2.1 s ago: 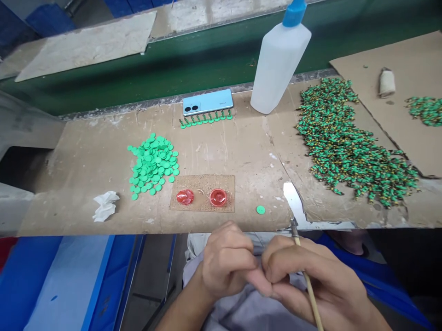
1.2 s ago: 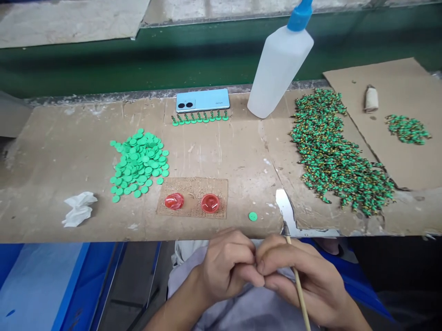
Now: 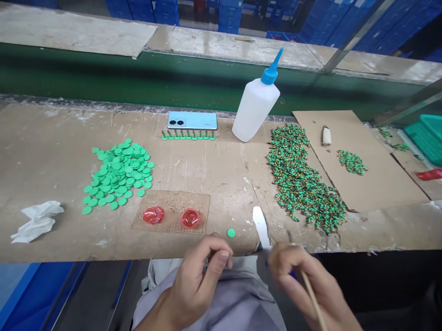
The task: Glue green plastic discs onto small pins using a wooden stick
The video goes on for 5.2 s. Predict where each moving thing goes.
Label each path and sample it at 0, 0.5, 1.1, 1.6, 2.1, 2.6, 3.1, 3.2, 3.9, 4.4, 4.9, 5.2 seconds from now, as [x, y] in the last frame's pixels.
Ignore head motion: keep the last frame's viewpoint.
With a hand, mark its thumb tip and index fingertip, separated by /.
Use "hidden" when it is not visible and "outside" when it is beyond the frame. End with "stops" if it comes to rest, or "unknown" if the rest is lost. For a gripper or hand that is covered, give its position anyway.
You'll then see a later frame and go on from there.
thin wooden stick with needle tip: [309, 288] [356, 295] [286, 249] [287, 245] [268, 270] [269, 263] [297, 234] [291, 231] [220, 203] [219, 205] [211, 209] [210, 209]
left hand: [222, 252]/[229, 261] [230, 240]/[231, 250] [216, 248]/[214, 244] [217, 242]/[217, 247] [226, 252]/[223, 262] [231, 251]/[228, 263] [213, 248]/[221, 249] [208, 253]/[217, 251] [188, 248]/[191, 247] [188, 256]/[192, 250] [188, 251]/[194, 246] [187, 252]/[194, 245]
right hand: [281, 278]/[282, 284] [321, 260]/[310, 253] [263, 225]/[250, 223] [286, 236]/[247, 219] [236, 263]/[246, 262] [237, 259]/[251, 263] [270, 225]/[249, 227] [252, 220]/[246, 221] [197, 210]/[197, 217] [198, 211]/[199, 218] [191, 211]/[193, 220] [190, 211]/[192, 221]

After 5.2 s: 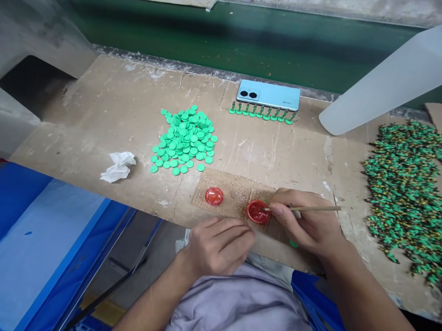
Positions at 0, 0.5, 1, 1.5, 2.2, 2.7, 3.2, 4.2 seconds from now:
thin wooden stick with needle tip: [303, 209] [299, 210] [315, 211] [438, 307] [399, 286] [390, 281] [370, 294] [427, 277]
left hand: [247, 242]/[255, 238] [247, 241]/[256, 238] [247, 241]/[256, 239] [285, 258]/[297, 252] [287, 256]/[298, 248] [288, 258]/[297, 249] stops
right hand: [269, 203]/[267, 214] [267, 205]/[265, 215] [279, 206]/[275, 214] [389, 274]/[366, 276] [352, 257]/[337, 261] [341, 253]/[331, 259] [317, 261]/[318, 275] [379, 254]/[360, 250]

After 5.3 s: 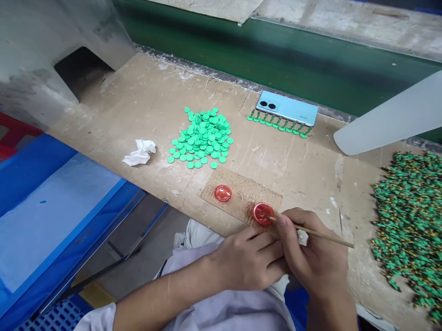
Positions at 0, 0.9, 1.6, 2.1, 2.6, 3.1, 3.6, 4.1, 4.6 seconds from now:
thin wooden stick with needle tip: [311, 232] [419, 299] [389, 311] [383, 307] [365, 303] outside [359, 296] [332, 283] [364, 298]
left hand: [288, 260]/[288, 256] [287, 260]/[292, 255] [286, 261]/[295, 255] [287, 260]/[295, 255] [287, 261]/[294, 254] [284, 259]/[296, 254] [288, 266]/[286, 263] [292, 267]/[289, 263] [292, 276]/[302, 280]
right hand: [278, 216]/[278, 221] [408, 281]/[383, 279] [343, 276]/[337, 279] [337, 272]/[331, 277] [310, 265]/[315, 276] [419, 298]/[380, 285] [329, 267]/[313, 249] [313, 262]/[300, 253] [338, 275]/[321, 259]

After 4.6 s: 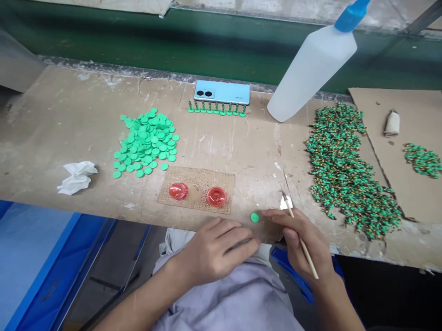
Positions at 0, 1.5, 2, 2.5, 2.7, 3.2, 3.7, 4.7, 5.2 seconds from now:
thin wooden stick with needle tip: [301, 239] [308, 271] [313, 246] [270, 227] [280, 228] [300, 232] [313, 208] [316, 209] [318, 208]
small green and gold pin: hidden [266, 251] [263, 236] [235, 233] [240, 233] [250, 225] [256, 220] [260, 225] [253, 218]
left hand: [250, 244]/[258, 245] [249, 247]/[265, 244] [260, 235]/[271, 237] [242, 233]/[242, 233] [250, 237]/[246, 226] [247, 226]/[250, 220] [251, 224]/[260, 223] [255, 227]/[261, 226] [255, 221]/[255, 215]
right hand: [284, 229]/[269, 221] [271, 259]/[269, 261] [288, 236]/[284, 226] [257, 222]/[251, 221] [267, 227]/[256, 218] [301, 228]/[300, 206] [302, 215]/[325, 222] [304, 212]/[315, 207] [306, 211]/[310, 204]

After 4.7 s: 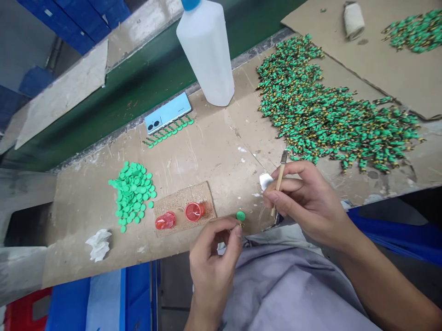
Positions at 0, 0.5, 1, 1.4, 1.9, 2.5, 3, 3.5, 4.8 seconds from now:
thin wooden stick with needle tip: [278, 184] [279, 182] [279, 183] [280, 183] [280, 182] [280, 182] [275, 189] [273, 192] [260, 192]
small green and gold pin: [240, 223] [234, 218] [238, 215] [238, 214] hidden hidden hidden hidden hidden
left hand: [236, 227]/[239, 225] [237, 220]/[236, 214] [240, 219]/[240, 220] [240, 218]/[240, 219] [237, 218]/[242, 213] [235, 220]/[241, 215] [238, 219]/[243, 215] [234, 222]/[242, 215] [241, 220]/[247, 213]
right hand: [268, 193]/[276, 183] [268, 191]/[271, 182] [269, 192]/[271, 181] [270, 192]/[271, 182] [269, 192]/[270, 182] [269, 193]/[270, 183] [265, 196]/[269, 198] [264, 196]/[270, 202] [252, 199]/[257, 207]

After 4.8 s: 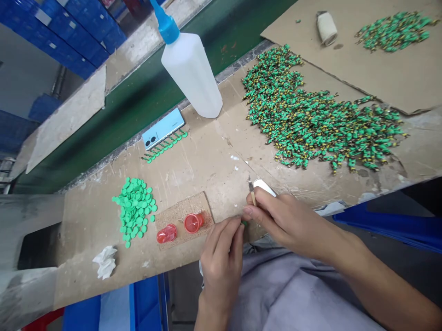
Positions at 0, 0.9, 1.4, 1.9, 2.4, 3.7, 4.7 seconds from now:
thin wooden stick with needle tip: [254, 200] [255, 212] [250, 227] [243, 246] [251, 214] [257, 248] [272, 218]
left hand: [238, 229]/[244, 222] [237, 235]/[245, 231] [236, 235]/[244, 231] [234, 234]/[243, 232] [237, 234]/[242, 232] [236, 237]/[244, 234] [239, 233]/[243, 230]
right hand: [246, 208]/[253, 215] [241, 220]/[244, 229] [235, 230]/[238, 239] [237, 229]/[238, 244] [239, 224]/[245, 235] [240, 234]/[251, 253] [254, 216]/[256, 228]

